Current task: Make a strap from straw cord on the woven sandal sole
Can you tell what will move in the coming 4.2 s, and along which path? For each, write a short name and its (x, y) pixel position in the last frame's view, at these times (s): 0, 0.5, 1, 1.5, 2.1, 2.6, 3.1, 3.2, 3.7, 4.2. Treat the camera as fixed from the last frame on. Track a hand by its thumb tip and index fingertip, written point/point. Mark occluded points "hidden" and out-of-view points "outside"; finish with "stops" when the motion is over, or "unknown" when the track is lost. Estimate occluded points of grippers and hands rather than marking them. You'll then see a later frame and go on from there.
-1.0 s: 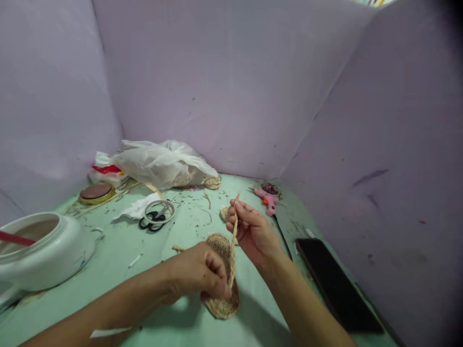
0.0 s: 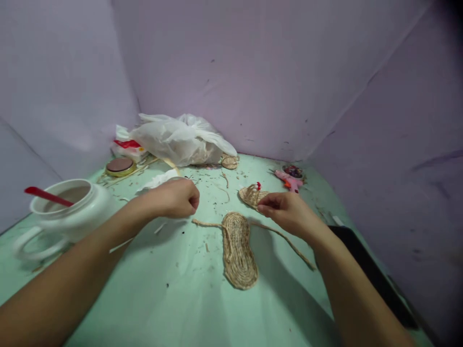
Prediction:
twisted straw cord: (211, 225) (210, 224) (231, 244) (284, 238) (287, 238) (289, 238) (288, 239) (288, 239) (287, 238) (285, 236)
left hand: (190, 210)/(191, 212) (194, 222)/(197, 227) (215, 200)/(218, 206) (222, 210)/(222, 215) (227, 208)/(218, 216) (221, 205)/(216, 211) (220, 206)/(217, 211) (222, 207)/(218, 213) stops
right hand: (260, 208)/(260, 212) (225, 219)/(221, 214) (221, 215)/(225, 218) (223, 216)/(226, 217) (231, 214)/(226, 215) (226, 211)/(224, 212) (226, 212)/(224, 214) (227, 212)/(226, 216) (231, 205)/(230, 209) (227, 212)/(220, 212)

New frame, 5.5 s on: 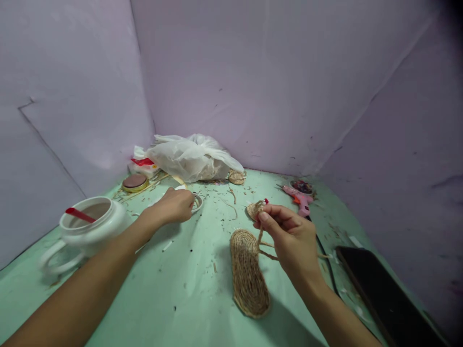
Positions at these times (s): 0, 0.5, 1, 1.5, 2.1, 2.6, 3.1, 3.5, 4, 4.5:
twisted straw cord: (262, 251) (313, 270) (309, 264) (310, 264) (310, 267) (262, 259) (262, 273) (266, 272) (259, 271) (259, 258)
thin white tape roll: (192, 202) (233, 202) (228, 199) (231, 199) (232, 203) (238, 212) (236, 213) (217, 210) (194, 207) (194, 207)
left hand: (188, 210)/(188, 213) (222, 210)/(222, 215) (221, 214)/(225, 215) (226, 212)/(225, 222) (232, 218)/(234, 229) (231, 221)/(236, 230) (233, 223)/(235, 231) unknown
right hand: (259, 213)/(260, 215) (247, 226)/(244, 227) (242, 231)/(241, 234) (243, 230)/(242, 234) (248, 227)/(244, 228) (249, 225)/(251, 229) (250, 230)/(253, 231) (249, 238)/(253, 240) (244, 229)/(247, 230) (245, 223)/(247, 227)

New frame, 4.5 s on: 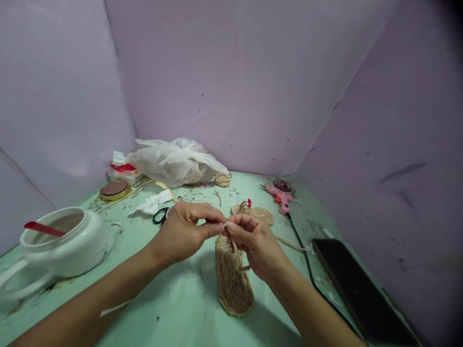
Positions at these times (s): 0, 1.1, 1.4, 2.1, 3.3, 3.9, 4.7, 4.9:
twisted straw cord: (237, 256) (241, 274) (258, 231) (287, 267) (244, 243) (295, 278) (243, 284) (260, 276)
left hand: (227, 227)/(232, 223) (224, 223)/(220, 192) (221, 215)/(213, 225) (216, 232)/(220, 239) (215, 224)/(214, 236) (218, 223)/(210, 237) (225, 230)/(225, 240) (222, 227)/(221, 236)
right hand: (224, 224)/(227, 228) (226, 226)/(223, 232) (242, 219)/(235, 221) (226, 232)/(222, 233) (225, 233)/(224, 238) (225, 234)/(219, 235) (226, 224)/(227, 224) (227, 226)/(230, 226)

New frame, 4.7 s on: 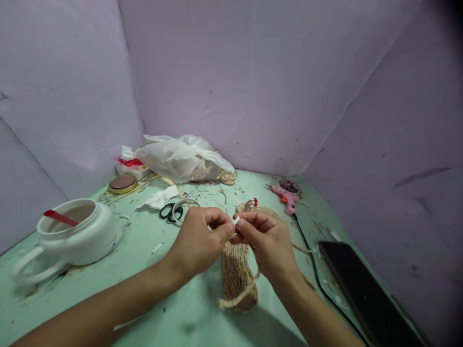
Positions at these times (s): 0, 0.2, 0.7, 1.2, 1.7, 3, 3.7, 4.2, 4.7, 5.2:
twisted straw cord: (252, 281) (269, 275) (281, 277) (280, 285) (257, 277) (284, 258) (293, 262) (292, 259) (291, 259) (244, 286)
left hand: (234, 227)/(233, 237) (230, 224)/(229, 233) (227, 237)/(229, 248) (221, 219)/(240, 212) (229, 222)/(225, 230) (219, 218)/(217, 224) (232, 221)/(228, 229) (233, 218)/(228, 229) (233, 224)/(230, 228) (228, 226)/(226, 228)
right hand: (234, 221)/(236, 222) (236, 223)/(238, 223) (232, 248)/(236, 254) (230, 247)/(233, 248) (227, 229)/(231, 231) (226, 229)/(233, 235) (234, 214)/(232, 219) (239, 215)/(235, 216) (236, 220)/(230, 219) (232, 218)/(235, 216)

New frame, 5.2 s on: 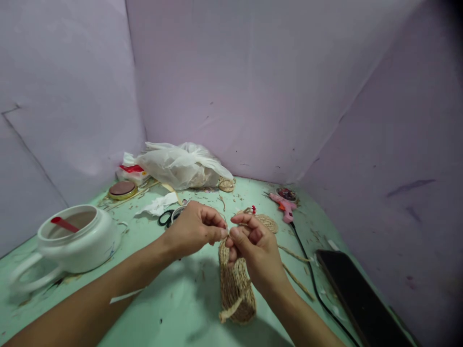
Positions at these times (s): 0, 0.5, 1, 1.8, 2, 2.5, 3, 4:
twisted straw cord: (242, 295) (242, 281) (225, 225) (239, 216) (240, 214) (226, 251) (239, 269) (295, 279)
thin white tape roll: (182, 214) (182, 214) (182, 214) (182, 214) (182, 214) (185, 218) (186, 220) (222, 217)
left hand: (227, 234)/(225, 236) (232, 231)/(223, 243) (208, 197)/(198, 210) (219, 236)/(214, 242) (226, 244)/(220, 254) (222, 249)/(213, 264) (199, 215)/(191, 222) (218, 227)/(214, 231)
right hand: (231, 226)/(234, 224) (226, 237)/(231, 252) (221, 233)/(220, 240) (233, 224)/(235, 233) (233, 223)/(233, 232) (229, 247)/(217, 256) (227, 235)/(222, 241) (236, 232)/(230, 232)

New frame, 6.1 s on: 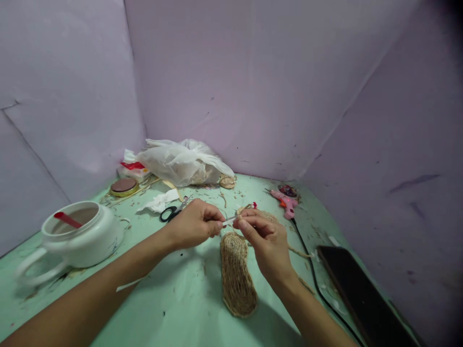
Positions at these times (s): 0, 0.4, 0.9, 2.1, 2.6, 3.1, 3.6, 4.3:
twisted straw cord: (302, 283) (238, 223) (231, 238) (293, 263) (292, 264) (301, 274) (273, 215) (254, 239)
thin white tape roll: (221, 221) (218, 221) hidden (173, 215) stops
left hand: (224, 227)/(224, 232) (224, 218)/(222, 223) unknown
right hand: (240, 220)/(235, 227) (241, 225)/(237, 230) (233, 228)/(232, 233) (232, 228)/(224, 235) (233, 232)/(223, 232) (239, 233)/(233, 240) (242, 231)/(234, 229) (232, 233)/(232, 216)

